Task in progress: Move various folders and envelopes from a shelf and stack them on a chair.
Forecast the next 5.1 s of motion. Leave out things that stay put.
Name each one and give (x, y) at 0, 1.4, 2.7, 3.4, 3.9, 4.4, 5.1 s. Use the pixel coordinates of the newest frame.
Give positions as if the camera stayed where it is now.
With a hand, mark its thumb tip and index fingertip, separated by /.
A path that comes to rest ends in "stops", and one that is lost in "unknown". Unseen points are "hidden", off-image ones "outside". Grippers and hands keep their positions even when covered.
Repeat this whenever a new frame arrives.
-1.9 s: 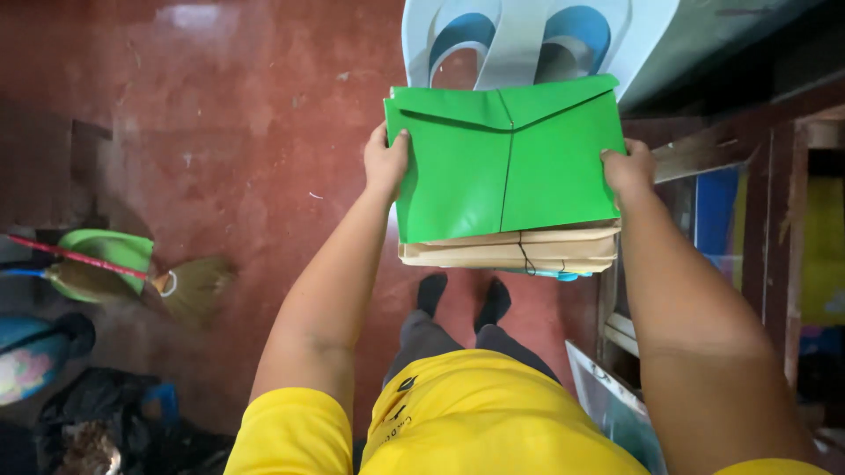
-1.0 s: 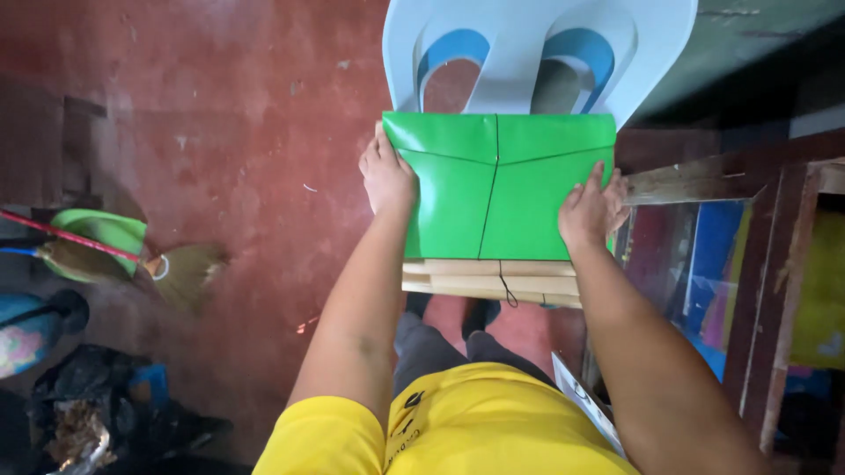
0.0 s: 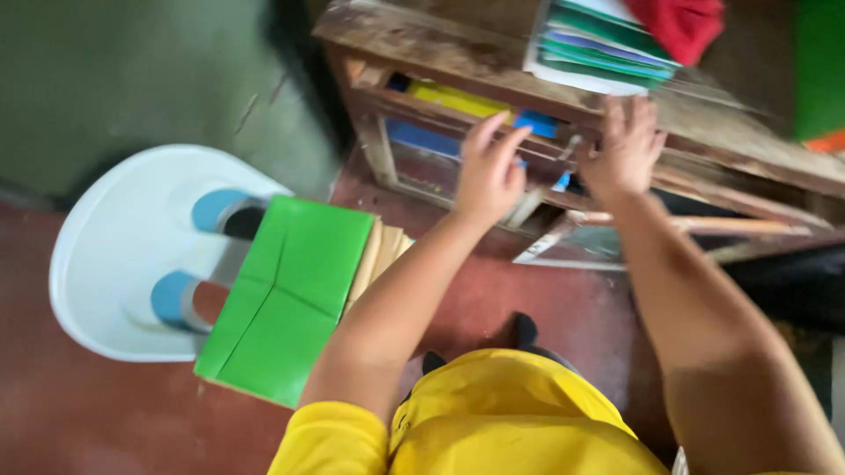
green envelope with black cord: (821, 69) (841, 35) (409, 171) (290, 287) (270, 312) (277, 297) (277, 297)
left hand: (513, 164)/(526, 130) (815, 90)/(809, 64) (307, 302)/(272, 269) (237, 354)/(202, 359) (239, 361)/(204, 378) (246, 328)/(195, 340) (567, 168)/(545, 90)
right hand: (585, 152)/(611, 97) outside (500, 79)/(525, 51) (331, 205)/(339, 181) (322, 240)/(325, 210) (335, 230)/(326, 193) (598, 149)/(584, 117)

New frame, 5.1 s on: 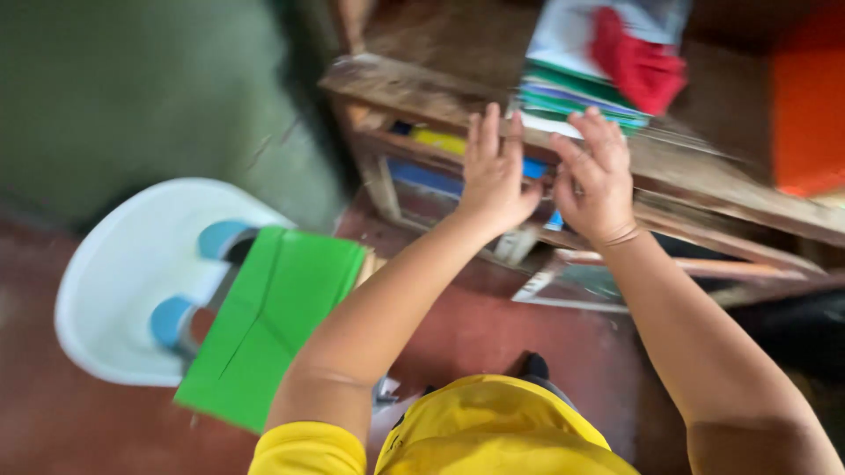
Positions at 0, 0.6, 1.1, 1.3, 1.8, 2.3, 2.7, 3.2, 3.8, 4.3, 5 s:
orange expanding envelope: (809, 116) (809, 116) (814, 135) (790, 127) (743, 112) (704, 145) (661, 183) (481, 182) (304, 288) (289, 318) (256, 295)
left hand: (542, 187)/(516, 113) (825, 231)/outside (831, 213)/(834, 136) (831, 196)/(813, 124) (776, 165)/(753, 149) (643, 228)/(644, 201) (576, 286)/(565, 273) (379, 330)/(356, 291) (224, 382)/(201, 384) (229, 405)/(207, 409) (211, 378)/(143, 414)
right hand: (566, 167)/(548, 137) outside outside (842, 207)/outside outside (773, 180)/(816, 141) (719, 178)/(737, 132) (555, 163)/(547, 125) (347, 205)/(348, 175) (314, 239)/(312, 220) (313, 242)/(300, 214)

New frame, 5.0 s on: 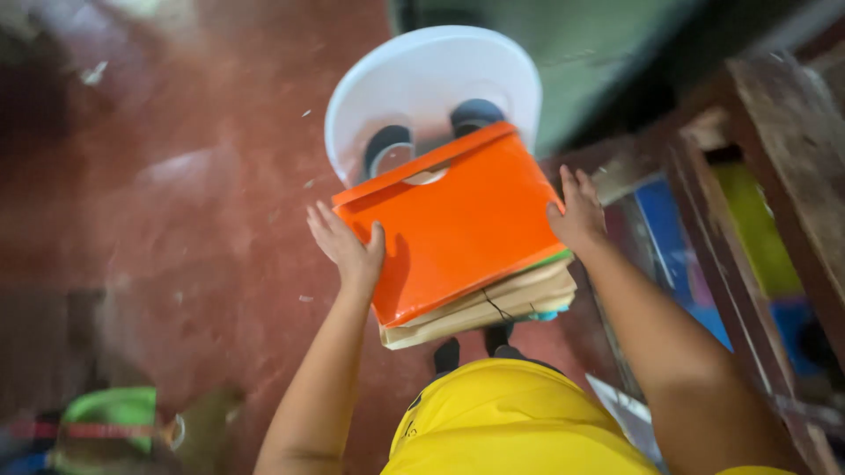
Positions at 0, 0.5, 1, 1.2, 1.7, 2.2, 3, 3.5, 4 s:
manila envelope with black cord: outside outside outside outside outside outside outside outside (710, 397)
left hand: (381, 226)/(323, 204) (722, 253)/(769, 179) outside outside outside outside outside outside (512, 400)/(516, 358)
right hand: (552, 207)/(567, 172) outside outside outside outside outside outside outside outside

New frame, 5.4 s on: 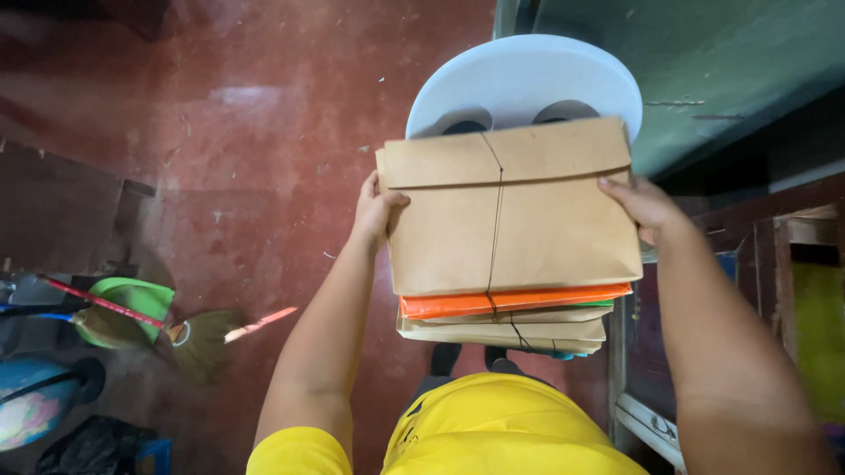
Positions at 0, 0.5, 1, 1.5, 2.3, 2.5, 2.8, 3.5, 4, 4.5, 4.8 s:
manila envelope with black cord: (506, 208) (496, 214) (606, 226) stops
thick green envelope with papers: outside outside outside outside outside outside outside outside outside outside (705, 369)
left hand: (404, 199)/(377, 172) (434, 212)/(420, 187) (539, 228)/(539, 167) outside outside outside outside outside outside outside/(637, 473) (479, 392)/(499, 337)
right hand: (598, 181)/(616, 185) (581, 199)/(599, 172) (674, 259)/(699, 229) outside outside outside outside outside outside outside outside

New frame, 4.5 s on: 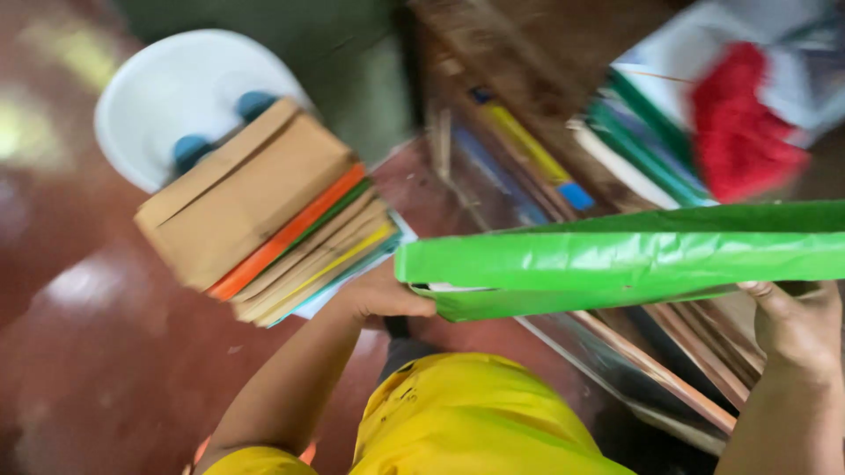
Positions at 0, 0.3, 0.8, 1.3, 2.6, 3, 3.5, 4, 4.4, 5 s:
thick green envelope with papers: (627, 261) (463, 190) (280, 185) (286, 197) (354, 127) stops
green MOVS envelope with cord: outside outside outside outside outside outside outside outside outside (680, 309)
left hand: (427, 314)/(452, 273) (312, 294)/(309, 243) (203, 276)/(190, 233) (212, 239)/(203, 227) (697, 332)/(802, 295) (820, 449)/outside outside (827, 379)/(839, 347) (685, 305)/(733, 286) (511, 290)/(546, 265)
right hand: (746, 278)/(770, 247) (586, 185)/(599, 153) (356, 128)/(380, 120) (347, 146)/(373, 130) (811, 336)/outside outside outside outside outside (755, 317)/(749, 301)

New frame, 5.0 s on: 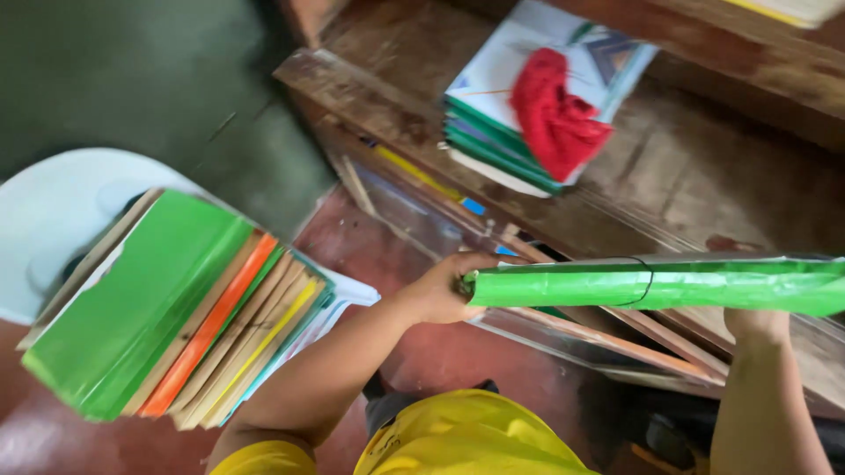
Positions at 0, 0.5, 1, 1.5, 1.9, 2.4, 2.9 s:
green MOVS envelope with cord: (654, 284) (438, 208) (185, 245) (193, 267) (152, 269) (152, 269) hidden
left hand: (487, 309)/(514, 273) (288, 297)/(272, 248) (91, 355)/(59, 321) (128, 334)/(77, 335) (120, 292)/(22, 276) (407, 294)/(420, 228) outside
right hand: (726, 259)/(715, 245) (574, 156)/(571, 143) (314, 164)/(303, 154) (278, 193)/(282, 174) (286, 199)/(276, 173) (425, 274)/(431, 244) outside

